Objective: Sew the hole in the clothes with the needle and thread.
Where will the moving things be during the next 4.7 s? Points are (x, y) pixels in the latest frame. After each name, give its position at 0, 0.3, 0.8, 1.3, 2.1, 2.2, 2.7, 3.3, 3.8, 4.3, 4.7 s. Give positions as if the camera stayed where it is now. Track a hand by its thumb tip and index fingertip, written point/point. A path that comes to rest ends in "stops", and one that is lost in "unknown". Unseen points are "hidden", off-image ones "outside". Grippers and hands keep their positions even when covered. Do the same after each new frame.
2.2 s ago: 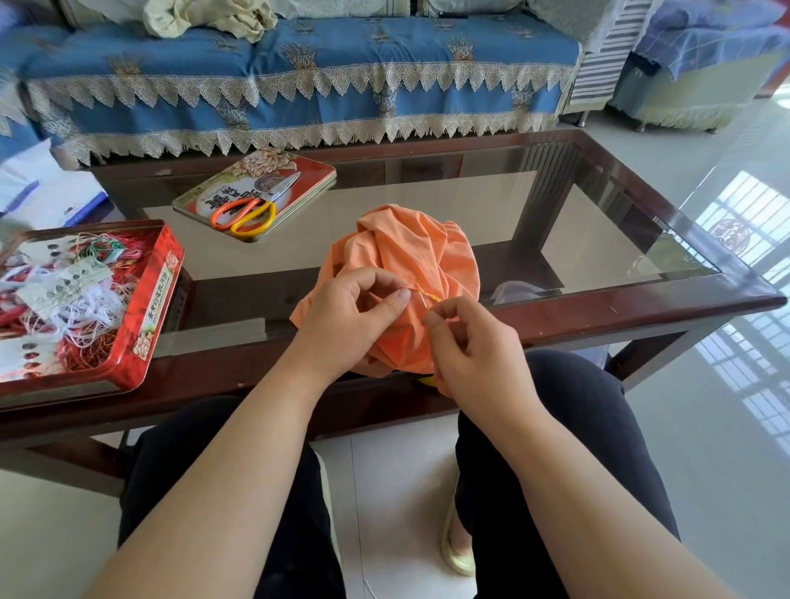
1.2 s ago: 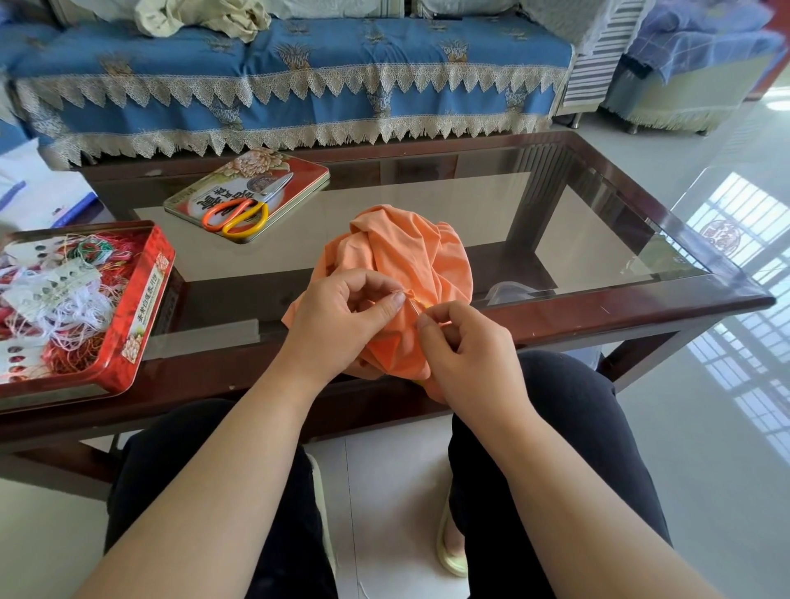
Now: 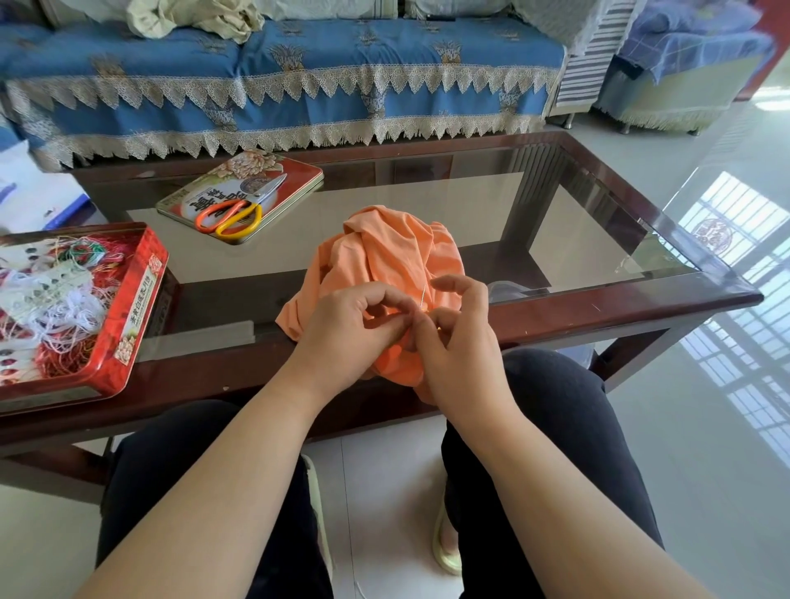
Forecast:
orange garment: (383, 282) (383, 285) (382, 285) (378, 285) (367, 286) (367, 288) (364, 288) (372, 285) (375, 284) (376, 286) (370, 284)
sewing needle with yellow thread: (416, 309) (417, 295) (417, 301) (419, 294) (422, 270) (419, 252) (421, 230) (473, 193) (477, 193) (473, 163) (407, 273)
left hand: (412, 313)/(421, 306) (411, 307)/(417, 300) (406, 307)/(414, 300) (405, 306)/(412, 301) (416, 314)/(422, 312) (417, 316)/(422, 314) (429, 309)/(417, 309) (419, 298)/(414, 297) (414, 308)/(415, 304) (407, 312)/(409, 314) (394, 286)/(398, 294)
right hand: (414, 309)/(433, 284) (464, 276)/(454, 283) (417, 305)/(418, 322) (433, 274)/(418, 290) (421, 241)/(420, 252) (421, 228)/(420, 240) (421, 206)/(425, 219) (502, 155)/(484, 172) (494, 156)/(476, 172) (477, 156)/(463, 177) (386, 269)/(406, 252)

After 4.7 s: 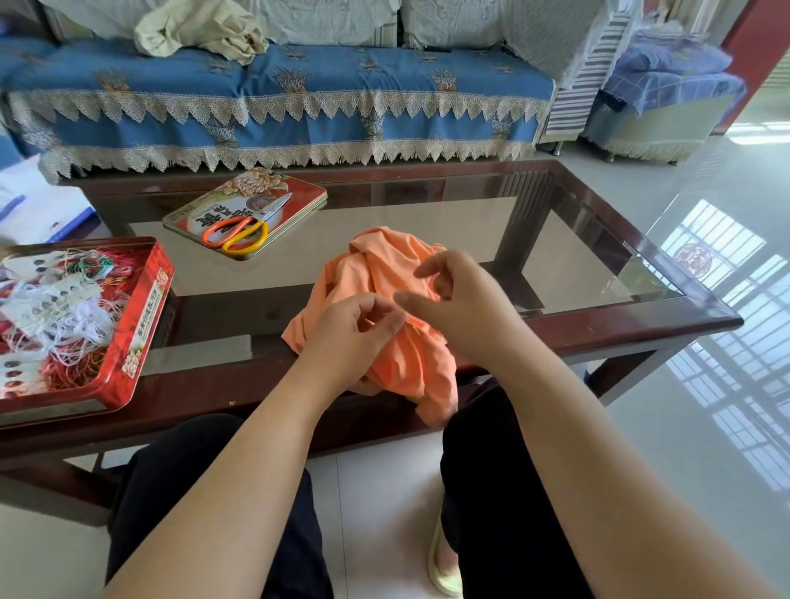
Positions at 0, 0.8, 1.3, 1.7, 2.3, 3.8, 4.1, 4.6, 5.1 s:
sewing needle with yellow thread: (416, 294) (434, 296) (406, 324) (409, 331) (414, 327) (406, 307) (415, 308) stops
left hand: (403, 306)/(407, 314) (405, 326)/(399, 316) (398, 320)/(400, 315) (397, 314)/(399, 310) (410, 323)/(414, 318) (401, 308)/(405, 300) (406, 314)/(414, 305) (415, 323)/(425, 317) (416, 327)/(424, 323)
right hand: (397, 290)/(415, 274) (435, 294)/(424, 278) (409, 329)/(420, 342) (413, 338)/(422, 350) (418, 328)/(424, 337) (424, 326)/(424, 288) (439, 287)/(439, 279) (433, 290)/(429, 282) (409, 298)/(408, 312)

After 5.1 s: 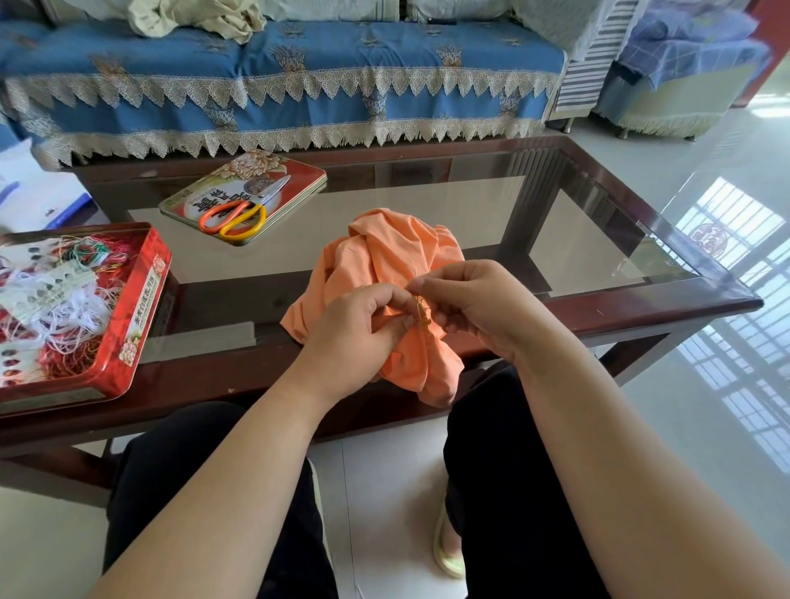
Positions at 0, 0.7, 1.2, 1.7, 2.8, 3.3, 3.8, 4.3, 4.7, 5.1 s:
sewing needle with yellow thread: (417, 294) (437, 222) (439, 239) (452, 238) (484, 185) (489, 173) (443, 170) (397, 291) (409, 299) (405, 305)
left hand: (417, 311)/(425, 307) (423, 317)/(431, 315) (431, 328)/(430, 316) (421, 308)/(417, 312) (423, 315)/(427, 312) (419, 316)/(418, 314) (406, 305)/(415, 301) (403, 295)/(409, 291) (394, 287)/(399, 283) (396, 289)/(399, 282)
right hand: (409, 281)/(408, 295) (432, 220)/(422, 241) (442, 227)/(428, 246) (461, 214)/(446, 232) (504, 161)/(483, 176) (505, 146)/(487, 165) (439, 193)/(418, 184) (402, 308)/(403, 317) (411, 312)/(408, 331) (403, 316)/(401, 337)

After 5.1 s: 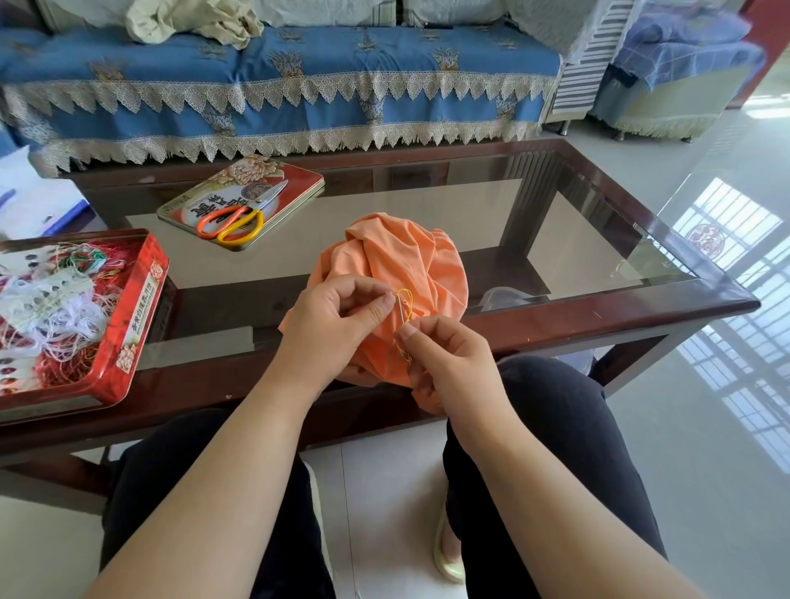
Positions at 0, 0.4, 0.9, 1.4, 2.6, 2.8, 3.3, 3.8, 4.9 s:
sewing needle with yellow thread: (402, 310) (401, 313) (411, 313) (417, 301) (435, 262) (438, 262) (433, 264) (432, 258) (463, 229)
left hand: (393, 295)/(396, 288) (393, 293)/(395, 285) (406, 311)/(415, 308) (414, 315)/(420, 312) (423, 329)/(421, 311) (418, 323)/(418, 312) (392, 306)/(412, 331) (401, 310)/(413, 332) (412, 305)/(396, 293)
right hand: (400, 321)/(398, 342) (400, 325)/(397, 344) (411, 315)/(405, 334) (417, 299)/(428, 302) (437, 258)/(418, 285) (442, 259)/(419, 279) (433, 257)/(414, 278) (421, 268)/(409, 290) (455, 233)/(434, 256)

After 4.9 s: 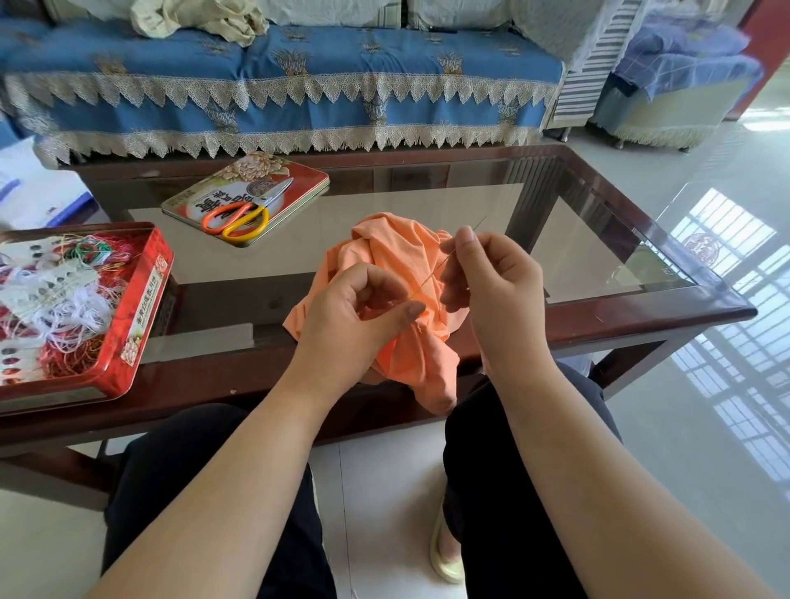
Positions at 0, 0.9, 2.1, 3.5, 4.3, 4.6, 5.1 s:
sewing needle with yellow thread: (474, 230) (478, 206) (492, 219) (404, 316) (424, 278) (398, 287) (393, 294)
left hand: (421, 303)/(406, 292) (416, 304)/(416, 302) (415, 306)/(412, 286) (389, 287)/(387, 279) (355, 271)/(352, 257) (365, 275)/(369, 277) (380, 288)/(386, 290)
right hand: (466, 233)/(444, 256) (483, 198)/(463, 221) (501, 204)/(476, 209) (411, 307)/(405, 332) (420, 280)/(406, 294) (414, 288)/(408, 292) (404, 303)/(400, 293)

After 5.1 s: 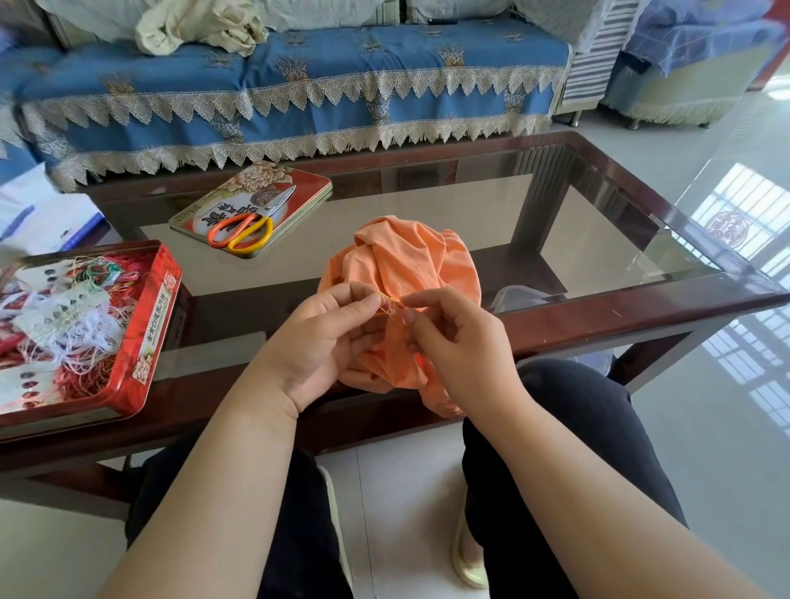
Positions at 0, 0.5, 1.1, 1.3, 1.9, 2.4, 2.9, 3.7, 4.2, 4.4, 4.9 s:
sewing needle with yellow thread: (394, 303) (425, 276) (411, 296) (405, 299) (406, 309) (397, 308) (394, 305) (408, 295) (408, 298) stops
left hand: (380, 298)/(387, 299) (401, 298)/(409, 300) (427, 305)/(407, 303) (399, 296)/(401, 300) (405, 287)/(406, 288) (395, 279)/(400, 278) (390, 276)/(394, 274) (390, 287)/(384, 285) (389, 294)/(381, 295) (394, 293)/(383, 294) (401, 295)/(397, 294)
right hand: (406, 311)/(401, 302) (425, 285)/(425, 277) (406, 306)/(411, 301) (409, 301)/(413, 297) (411, 310)/(401, 303) (406, 315)/(394, 310) (403, 313)/(391, 312) (428, 283)/(427, 285) (425, 289)/(419, 298) (423, 292)/(420, 298) (422, 299)/(423, 300)

